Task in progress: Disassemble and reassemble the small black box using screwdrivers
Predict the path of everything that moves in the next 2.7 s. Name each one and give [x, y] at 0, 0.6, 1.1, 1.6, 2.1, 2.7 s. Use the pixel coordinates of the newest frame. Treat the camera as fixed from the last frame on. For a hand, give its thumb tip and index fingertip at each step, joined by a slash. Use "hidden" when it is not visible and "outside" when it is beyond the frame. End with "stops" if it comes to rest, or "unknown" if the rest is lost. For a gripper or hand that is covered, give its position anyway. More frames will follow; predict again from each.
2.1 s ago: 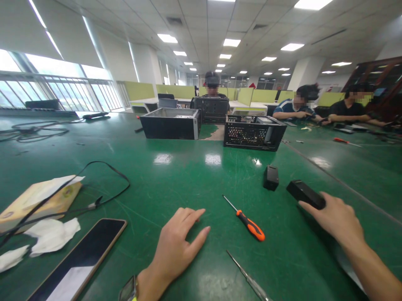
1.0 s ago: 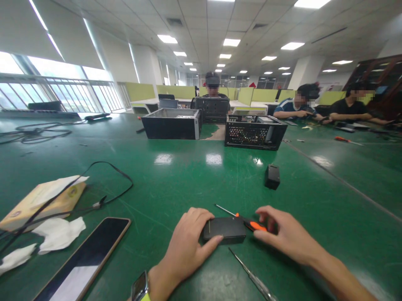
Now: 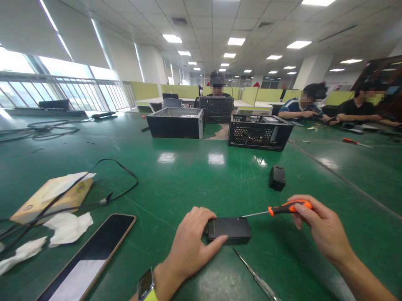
orange and black screwdriver: [281, 209] [281, 211] [266, 199] [263, 198] [254, 211] [259, 220]
right hand: [295, 203]/[289, 203] [296, 206]/[289, 204] [270, 191]/[274, 195] [265, 185]/[270, 201] [256, 195]/[260, 210] [261, 205]/[292, 220]

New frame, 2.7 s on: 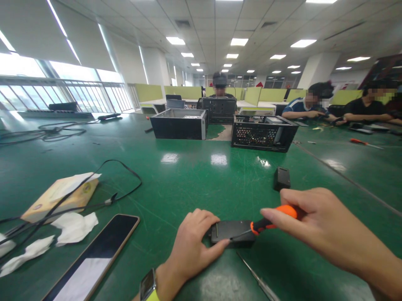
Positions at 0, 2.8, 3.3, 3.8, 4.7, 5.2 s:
orange and black screwdriver: [264, 224] [258, 240] stops
left hand: [225, 240]/[221, 225] [224, 237]/[222, 224] [224, 237]/[220, 217] [208, 221]/[207, 217] [212, 242]/[219, 211] [209, 242]/[213, 212]

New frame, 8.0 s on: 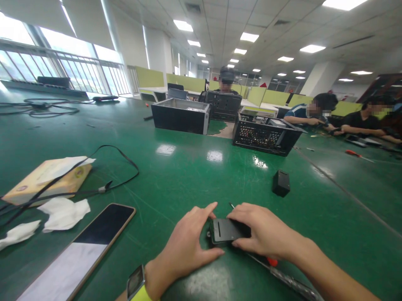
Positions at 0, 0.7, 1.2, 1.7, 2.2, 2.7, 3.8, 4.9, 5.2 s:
small black box: [229, 231] [364, 229] [369, 231] stops
small black box: [281, 183] [281, 183] [281, 183] [281, 183] [275, 177] [230, 224] stops
orange and black screwdriver: [267, 255] [267, 255] [267, 255] [267, 255] [267, 255] [267, 255] [285, 216] [264, 208] [261, 209]
left hand: [217, 252]/[218, 206] [214, 234]/[214, 204] [214, 231]/[215, 210] [215, 231]/[216, 213] [216, 232]/[217, 219] [221, 235]/[220, 207] [221, 229]/[222, 214] stops
right hand: [240, 246]/[229, 229] [360, 226]/[363, 226] [361, 222]/[361, 224] unknown

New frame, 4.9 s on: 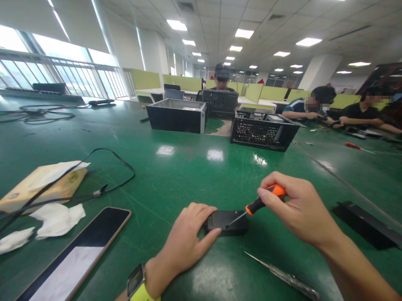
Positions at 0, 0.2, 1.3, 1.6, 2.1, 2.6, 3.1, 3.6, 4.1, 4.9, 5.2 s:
small black box: [227, 222] [227, 222] [229, 224] [228, 224] [227, 225] [226, 227] [224, 228] [221, 234] [220, 231] [222, 229] [223, 229]
orange and black screwdriver: [257, 205] [253, 206] [274, 224] stops
clear-handled screwdriver: [283, 276] [283, 276] [265, 271] [260, 270] [256, 270] [250, 275] [241, 270] [235, 276] [233, 268] [234, 269] [218, 250]

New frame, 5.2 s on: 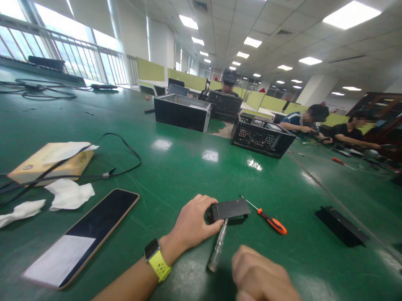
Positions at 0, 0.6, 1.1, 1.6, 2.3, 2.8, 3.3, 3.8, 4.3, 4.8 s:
small black box: [341, 227] [341, 227] [341, 227] [341, 227] [341, 227] [341, 225] [341, 224] [269, 215] [243, 218] [243, 218]
small black box: [230, 212] [227, 211] [233, 208] [236, 211] [303, 194] [302, 194] [312, 187] stops
orange and black screwdriver: [266, 217] [266, 217] [266, 217] [266, 217] [266, 217] [266, 217] [266, 217] [266, 217] [267, 215] [283, 222]
clear-handled screwdriver: [219, 245] [219, 245] [219, 245] [219, 245] [219, 245] [219, 245] [219, 245] [237, 258] [233, 255] [233, 255]
left hand: [220, 221]/[220, 209] [221, 222]/[220, 208] [220, 224]/[219, 208] [221, 224]/[220, 203] [216, 211]/[215, 200] [215, 211]/[216, 202] [219, 223]/[218, 211] [234, 260]/[225, 243] [228, 231]/[228, 212] [227, 228]/[227, 213]

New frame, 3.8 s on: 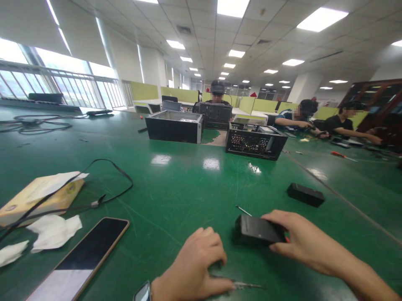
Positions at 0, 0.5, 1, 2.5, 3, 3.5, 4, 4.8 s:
small black box: [260, 232] [231, 239] stops
orange and black screwdriver: [283, 237] [267, 227] [283, 233] [264, 205] [264, 208] [258, 219] [258, 220] [272, 222]
left hand: [234, 286]/[223, 266] [226, 251]/[224, 229] [223, 248]/[222, 231] [228, 250]/[222, 233] stops
right hand: [276, 248]/[262, 228] [265, 238]/[264, 228] [285, 231]/[281, 238] [264, 196]/[266, 196] [264, 201]/[262, 195] [262, 203]/[266, 214] [263, 205]/[267, 217] [276, 227]/[275, 222]

